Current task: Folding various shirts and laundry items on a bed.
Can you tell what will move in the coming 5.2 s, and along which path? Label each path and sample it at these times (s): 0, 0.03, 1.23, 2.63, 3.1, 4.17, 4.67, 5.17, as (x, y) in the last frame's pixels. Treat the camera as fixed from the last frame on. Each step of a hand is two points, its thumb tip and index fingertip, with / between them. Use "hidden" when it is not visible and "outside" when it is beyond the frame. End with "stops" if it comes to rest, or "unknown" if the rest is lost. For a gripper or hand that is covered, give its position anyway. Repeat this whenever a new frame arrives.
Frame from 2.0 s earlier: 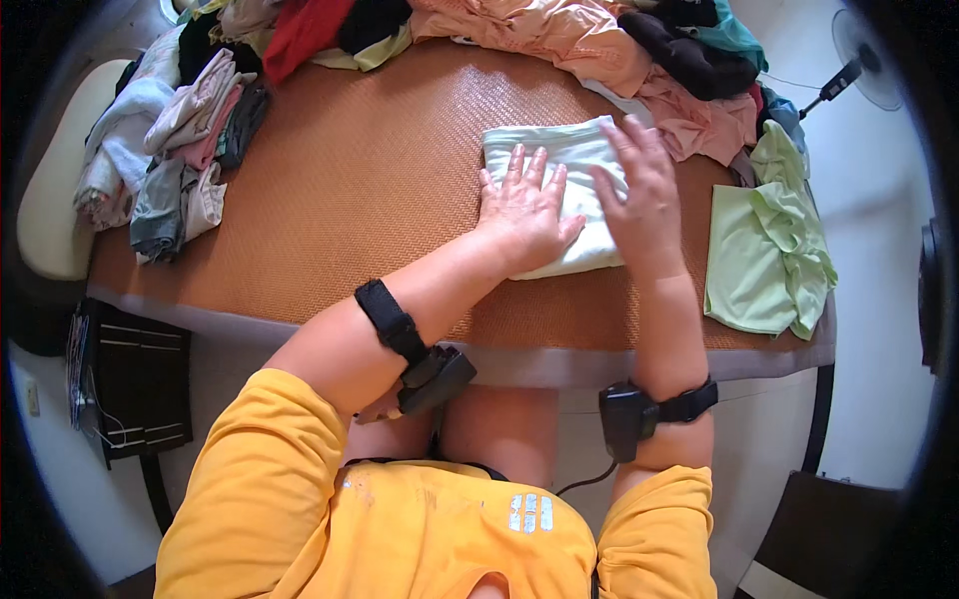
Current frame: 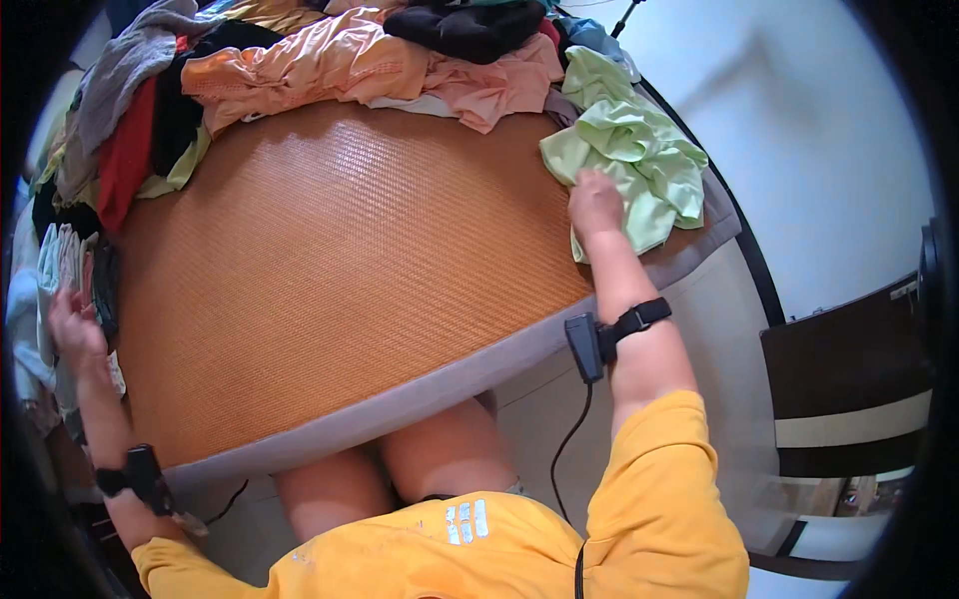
light green printed T-shirt: (629, 157) (626, 158) (285, 276) (129, 291) (234, 69) (438, 125) (243, 277) (93, 64)
left hand: (68, 284)/(71, 274) (75, 276)/(80, 264) (291, 259)/(279, 241) (195, 349)/(200, 324) unknown
right hand: (569, 184)/(576, 173) (566, 189)/(569, 181) (415, 170)/(429, 142) unknown

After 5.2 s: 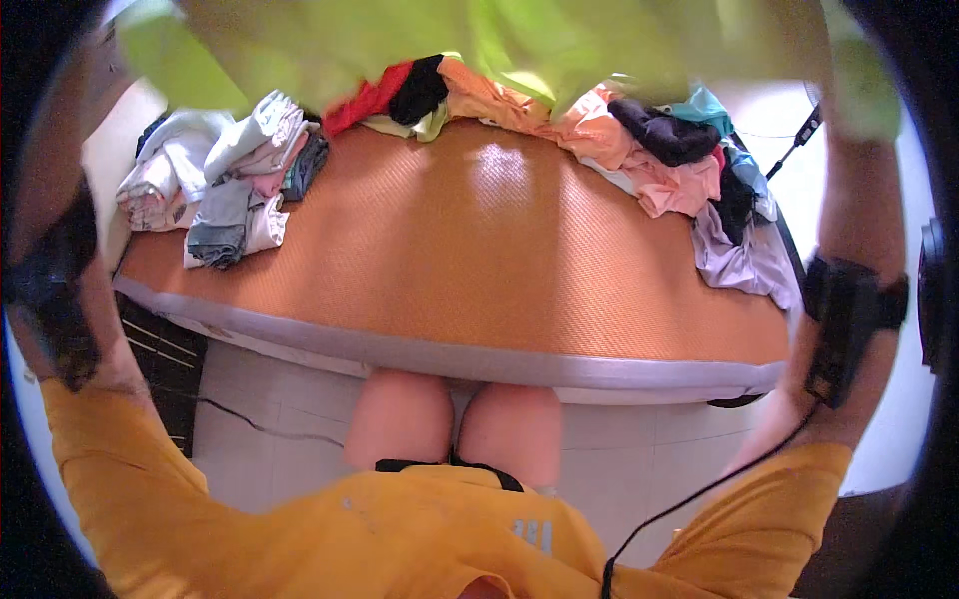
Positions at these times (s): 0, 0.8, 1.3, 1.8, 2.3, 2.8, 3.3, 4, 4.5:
light green printed T-shirt: (502, 37) (539, 169) (475, 146) (470, 292) (448, 297) (464, 291) (462, 295) (451, 321) (453, 335)

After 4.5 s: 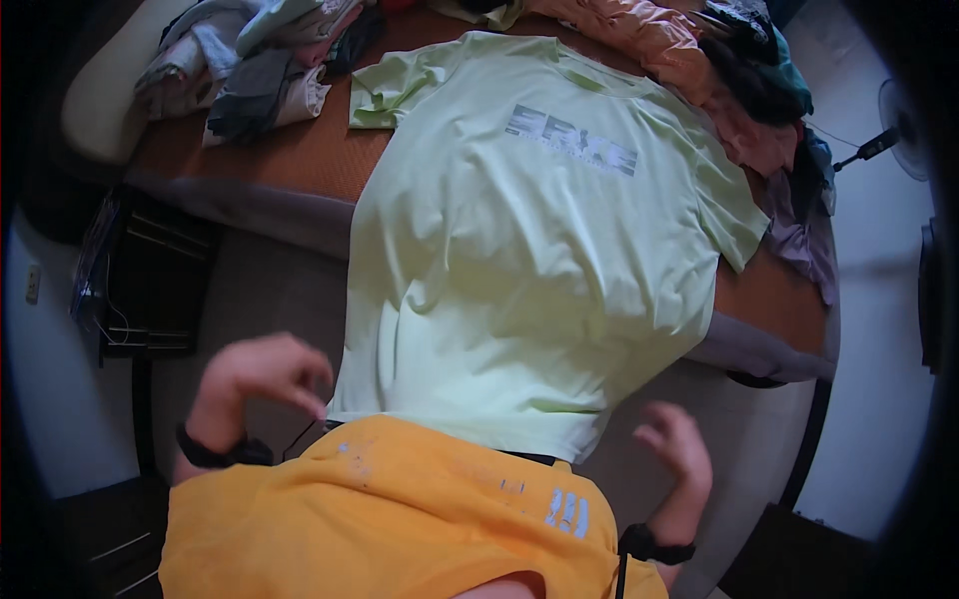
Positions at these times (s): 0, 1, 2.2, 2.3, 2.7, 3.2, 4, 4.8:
light green printed T-shirt: (532, 240) (548, 224) (544, 219) (543, 232) (543, 232) (533, 249) (549, 203) (547, 201)
left hand: (324, 404)/(326, 376) (538, 73)/(514, 78) (538, 80)/(527, 56) (540, 79)/(534, 52) (383, 195)/(390, 178) (363, 340)/(361, 325) (403, 165)/(393, 125) (399, 146)/(386, 123)
right hand: (648, 428)/(658, 404) (673, 119)/(678, 127) (632, 127)/(648, 105) (637, 129)/(653, 100) (703, 286)/(715, 263) (613, 406)/(604, 394) (729, 267)/(742, 244) (728, 244)/(737, 232)

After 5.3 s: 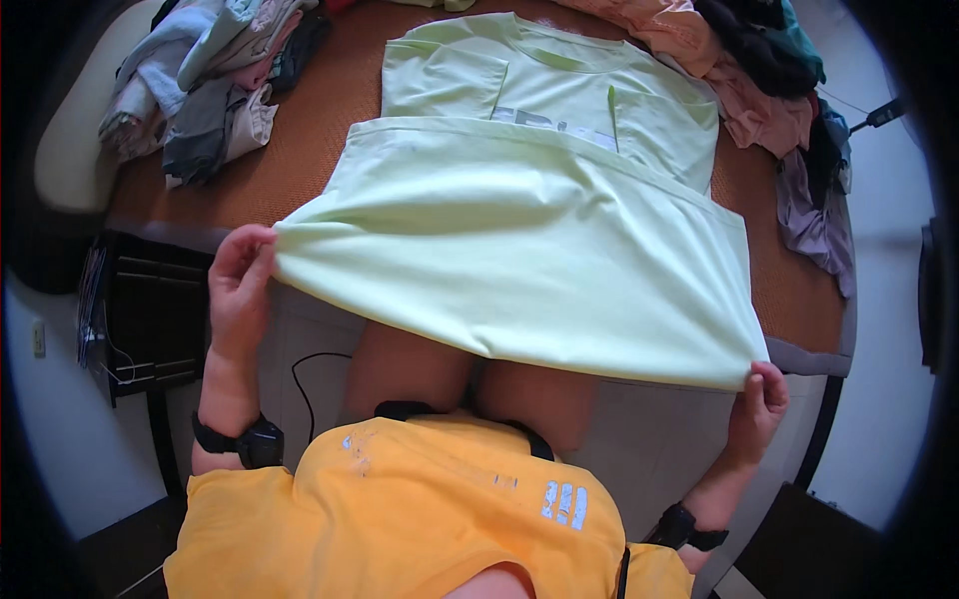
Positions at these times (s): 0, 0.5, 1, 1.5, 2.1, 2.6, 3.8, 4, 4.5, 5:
light green printed T-shirt: (532, 210) (522, 264) (555, 164) (539, 153) (538, 153) (576, 156) (610, 174) (627, 162) (632, 171) (620, 150)
left hand: (267, 252)/(271, 236) (235, 338)/(237, 322) (379, 57)/(380, 57) (381, 45)/(371, 33) (356, 132)/(330, 113) (448, 96)/(453, 73) (568, 104)/(579, 91) (678, 138)/(672, 118) (656, 230)/(653, 179) (609, 160)/(583, 137)
right hand: (746, 385)/(756, 364) (755, 443)/(761, 417) (745, 136)/(750, 134) (711, 120)/(731, 103) (719, 173)/(744, 152) (545, 78)/(503, 83) (598, 109)/(577, 84) (712, 154)/(660, 127) (700, 196)/(712, 153) (630, 208)/(656, 169)

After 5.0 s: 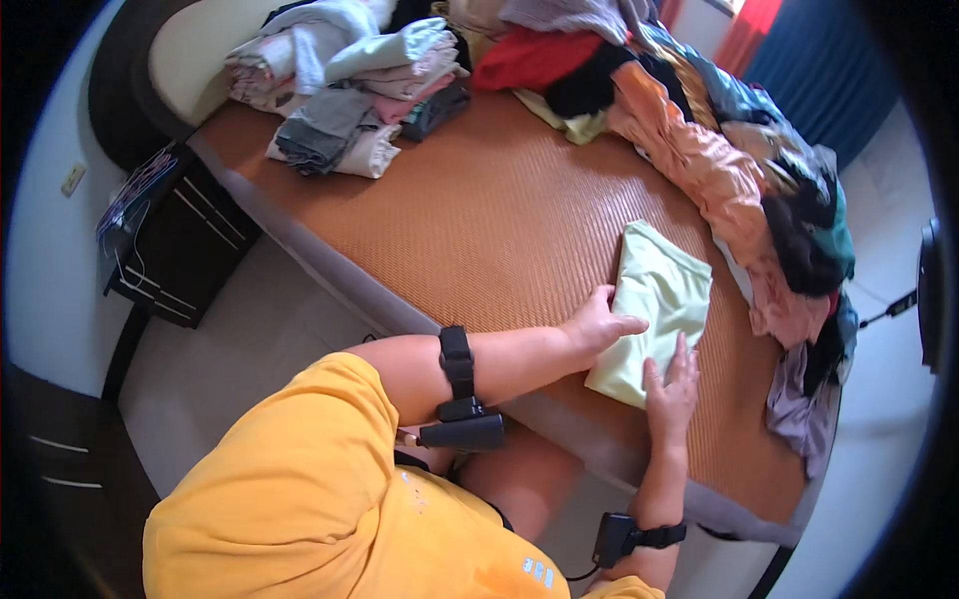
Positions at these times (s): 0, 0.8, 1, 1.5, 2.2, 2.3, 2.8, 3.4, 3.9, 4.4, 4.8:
light green printed T-shirt: (656, 311) (474, 182) (477, 173) (412, 27) (396, 46) stops
peach blouse with lace trim: (701, 165) (701, 165) (701, 165) (698, 166) (694, 167) (690, 157) (626, 212) (515, 297) (550, 300) (513, 328) (485, 361)
left hand: (647, 320)/(633, 292) (460, 158)/(459, 160) (488, 136)/(499, 138) (394, 53)/(395, 39) (575, 207)/(577, 183) (595, 278)/(599, 260) (589, 178)/(621, 209) (469, 249)/(460, 250) (531, 190)/(535, 177) (450, 240)/(466, 212) (323, 280)/(335, 271)
right hand: (647, 363)/(680, 336) (540, 297)/(551, 268) (543, 297)/(551, 271) (541, 302)/(550, 275) (737, 262)/(757, 276) (734, 241)/(747, 252) (514, 346)/(526, 341) (591, 247)/(645, 199) (749, 306)/(739, 286) (655, 387)/(679, 347) (672, 468)/(676, 437)

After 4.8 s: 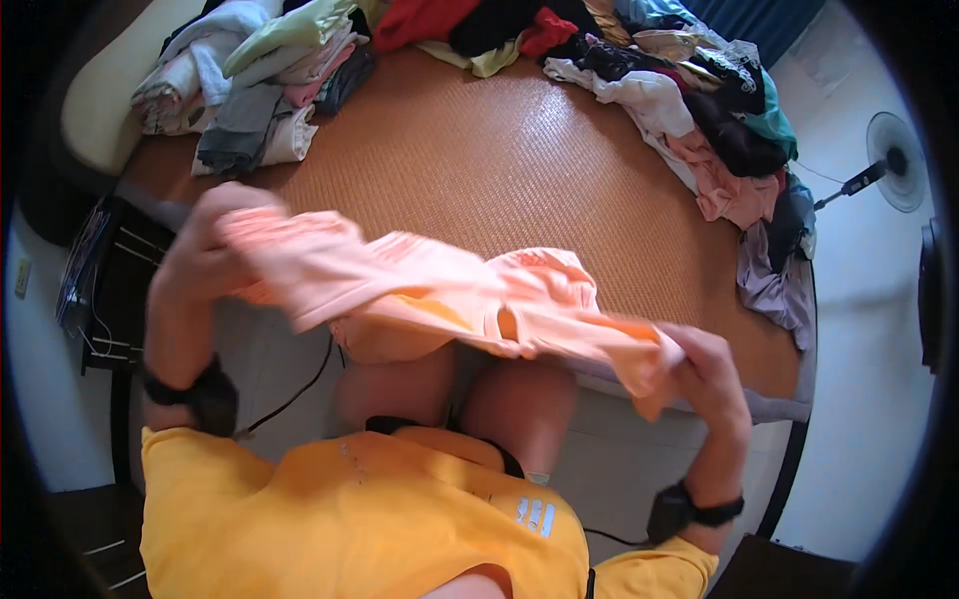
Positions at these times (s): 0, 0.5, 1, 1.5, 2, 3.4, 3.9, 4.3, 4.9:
peach blouse with lace trim: (450, 297) (585, 37) (563, 193) (485, 256) (465, 345) (552, 210) (522, 253) (512, 254) (522, 226)

